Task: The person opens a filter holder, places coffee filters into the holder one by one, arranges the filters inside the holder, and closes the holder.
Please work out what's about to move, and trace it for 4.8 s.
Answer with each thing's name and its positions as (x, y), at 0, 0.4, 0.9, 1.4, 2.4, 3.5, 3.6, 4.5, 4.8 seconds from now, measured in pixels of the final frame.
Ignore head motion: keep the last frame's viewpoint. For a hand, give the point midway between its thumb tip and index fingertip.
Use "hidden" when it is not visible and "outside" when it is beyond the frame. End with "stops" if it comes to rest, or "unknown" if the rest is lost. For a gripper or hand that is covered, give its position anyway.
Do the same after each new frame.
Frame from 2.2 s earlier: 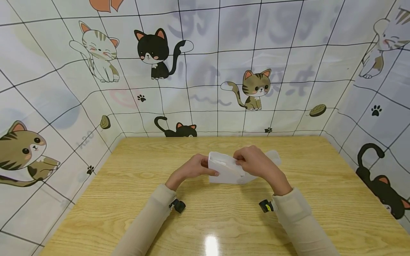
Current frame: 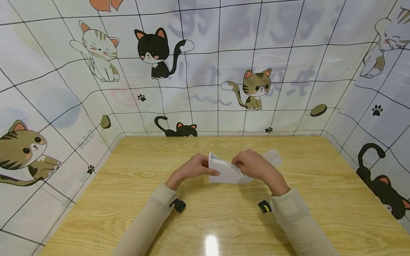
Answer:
right hand: (237, 167) (237, 167) (238, 169) (238, 170) (238, 169) (243, 160) (244, 158) (264, 144) (274, 149)

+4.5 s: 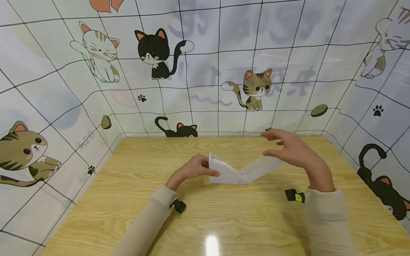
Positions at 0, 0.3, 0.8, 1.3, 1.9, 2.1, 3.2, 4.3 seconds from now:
right hand: (264, 145) (274, 149) (279, 156) (277, 161) (276, 162) (276, 163) (276, 163) (274, 159)

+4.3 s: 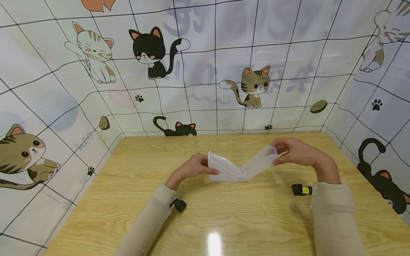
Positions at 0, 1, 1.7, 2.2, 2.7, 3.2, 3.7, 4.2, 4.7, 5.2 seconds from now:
right hand: (272, 158) (271, 157) (268, 156) (264, 155) (261, 154) (257, 154) (253, 153) (248, 154) (245, 155) (242, 156)

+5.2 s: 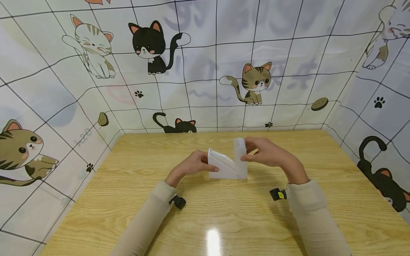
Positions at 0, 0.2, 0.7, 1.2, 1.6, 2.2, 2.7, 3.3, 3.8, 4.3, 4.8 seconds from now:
right hand: (243, 154) (243, 154) (240, 156) (239, 157) (237, 158) (234, 159) (234, 160) (232, 162) stops

